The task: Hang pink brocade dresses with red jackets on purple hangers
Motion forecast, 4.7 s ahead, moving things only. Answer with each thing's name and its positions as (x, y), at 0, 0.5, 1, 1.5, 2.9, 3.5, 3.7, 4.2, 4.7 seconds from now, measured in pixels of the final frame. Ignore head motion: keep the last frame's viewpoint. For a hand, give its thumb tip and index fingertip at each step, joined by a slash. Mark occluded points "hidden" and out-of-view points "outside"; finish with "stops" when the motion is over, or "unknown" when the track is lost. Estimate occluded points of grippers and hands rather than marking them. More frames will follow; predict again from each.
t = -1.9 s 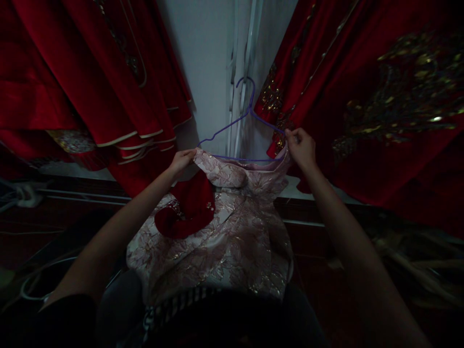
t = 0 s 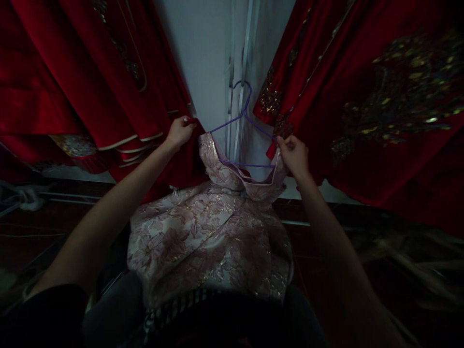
small red jacket: (187, 159) (207, 167) (201, 163) (198, 164) (228, 158) (230, 156) (233, 155) (234, 163) (233, 162)
purple hanger: (242, 134) (242, 135) (238, 135) (237, 133) (240, 116) stops
left hand: (196, 125)/(196, 125) (214, 127)/(214, 131) (211, 142)/(212, 138) (209, 144)/(208, 139) (214, 148)/(214, 143) (216, 157)/(213, 151) (220, 161)/(220, 155) (226, 161)/(224, 157) (228, 163)/(225, 160)
right hand: (279, 137)/(282, 149) (255, 142)/(262, 150) (242, 148)/(241, 148) (235, 162)/(240, 162) (261, 148)/(264, 150) (249, 158)/(253, 157) (256, 151)/(257, 145) (237, 154)/(233, 149) (234, 159)/(231, 154)

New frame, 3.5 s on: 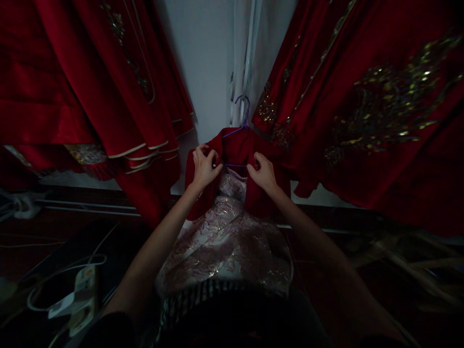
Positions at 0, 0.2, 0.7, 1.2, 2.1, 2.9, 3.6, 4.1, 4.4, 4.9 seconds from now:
left hand: (219, 163)/(217, 158) (223, 167)/(223, 161) (229, 167)/(227, 163) (230, 168)/(228, 166) (233, 172)/(234, 170) (237, 186)/(240, 183) (218, 177)/(216, 178) (218, 180)/(217, 177) (219, 179)/(219, 178) (216, 196)/(212, 187)
right hand: (250, 164)/(254, 164) (256, 157)/(257, 153) (239, 160)/(236, 156) (237, 166)/(234, 161) (238, 169)/(236, 162) (253, 194)/(257, 189) (224, 182)/(221, 180) (223, 179)/(220, 176) (224, 176)/(222, 175) (238, 198)/(237, 193)

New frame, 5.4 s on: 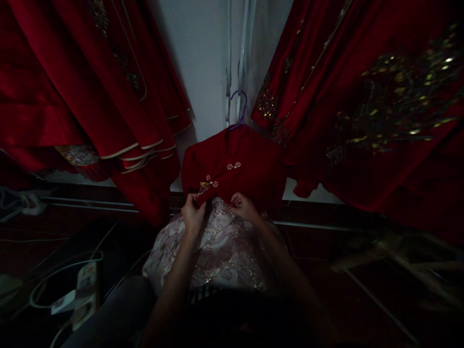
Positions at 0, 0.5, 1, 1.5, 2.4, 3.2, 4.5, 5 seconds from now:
left hand: (204, 200)/(201, 197) (229, 215)/(230, 209) (218, 213)/(220, 206) (227, 211)/(225, 209) (234, 210)/(230, 205) (228, 211)/(225, 205) (231, 213)/(229, 209) (230, 213)/(227, 210)
right hand: (230, 207)/(232, 202) (236, 203)/(237, 196) (243, 209)/(244, 206) (236, 207)/(236, 201) (234, 206)/(232, 202) (232, 206)/(228, 201) (234, 208)/(233, 202) (233, 211)/(233, 206)

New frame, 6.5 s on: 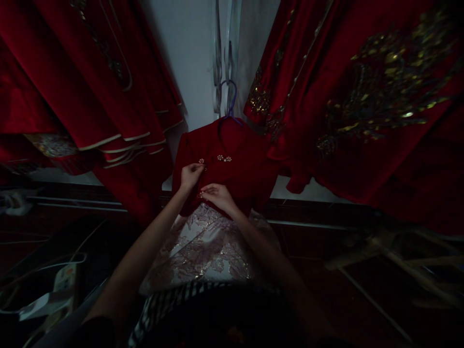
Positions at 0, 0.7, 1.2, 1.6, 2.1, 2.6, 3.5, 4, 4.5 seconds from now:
pink brocade dress: (212, 242) (212, 242) (212, 242) (212, 242) (212, 242) (212, 242) (219, 226) (219, 225) (219, 231)
small red jacket: (225, 166) (226, 169) (226, 167) (222, 168) (216, 159) (221, 152) (176, 197) stops
left hand: (204, 166)/(203, 165) (232, 159)/(229, 158) (230, 159)/(231, 156) (225, 155)/(227, 145) (212, 149)/(195, 125) (180, 138)/(180, 131) (200, 138)/(198, 135) (183, 149)/(176, 153) (225, 164)/(225, 166)
right hand: (201, 194)/(202, 191) (209, 202)/(210, 199) (210, 202)/(210, 198) (223, 171)/(222, 168) (249, 142)/(256, 139) (266, 151)/(264, 149) (271, 144)/(269, 143) (288, 157)/(286, 156) (263, 153)/(262, 154)

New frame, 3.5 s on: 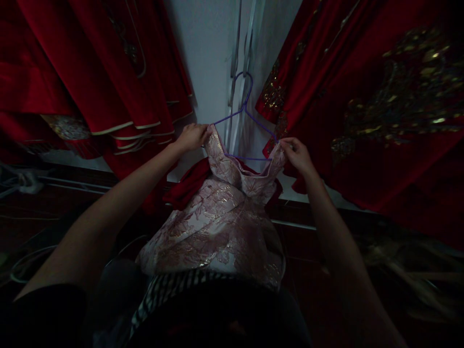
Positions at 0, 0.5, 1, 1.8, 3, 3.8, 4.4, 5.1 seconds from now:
small red jacket: (190, 186) (190, 186) (190, 186) (190, 186) (190, 186) (190, 186) (174, 160) (192, 153)
left hand: (211, 131)/(208, 129) (193, 141)/(185, 145) (234, 160)/(233, 162) (235, 168)/(234, 169) (181, 146)/(185, 148) unknown
right hand: (283, 143)/(280, 142) (298, 157)/(296, 157) (274, 152)/(272, 152) (307, 144)/(305, 143) (281, 129)/(279, 129) (276, 133)/(274, 132) (275, 135)/(273, 132) (238, 144)/(230, 145)

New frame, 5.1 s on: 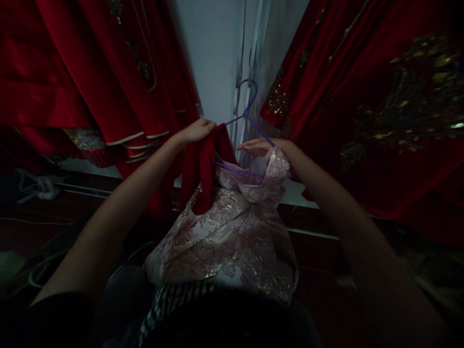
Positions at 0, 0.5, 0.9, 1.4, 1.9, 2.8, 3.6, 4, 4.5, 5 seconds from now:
small red jacket: (203, 164) (208, 163) (227, 160) (238, 163) (241, 168) (243, 181) (240, 184) (241, 183) (242, 182) (241, 175)
purple hanger: (246, 135) (243, 129) (246, 134) (249, 121) stops
left hand: (216, 126)/(212, 135) (217, 132)/(213, 140) (224, 138)/(220, 142) (231, 145)/(226, 146) (221, 160)/(218, 152) (235, 169)/(231, 166) (235, 175)/(239, 171) (242, 172)/(241, 171) (242, 174)/(242, 175) (242, 172)/(248, 172)
right hand: (244, 151)/(236, 152) (248, 147)/(254, 138) (306, 150)/(305, 143) (276, 152)/(276, 158) (252, 159)/(257, 159) (241, 174)/(241, 165) (243, 169)/(244, 165) (246, 170)/(244, 163) (243, 171)/(245, 162) (253, 192)/(263, 175)

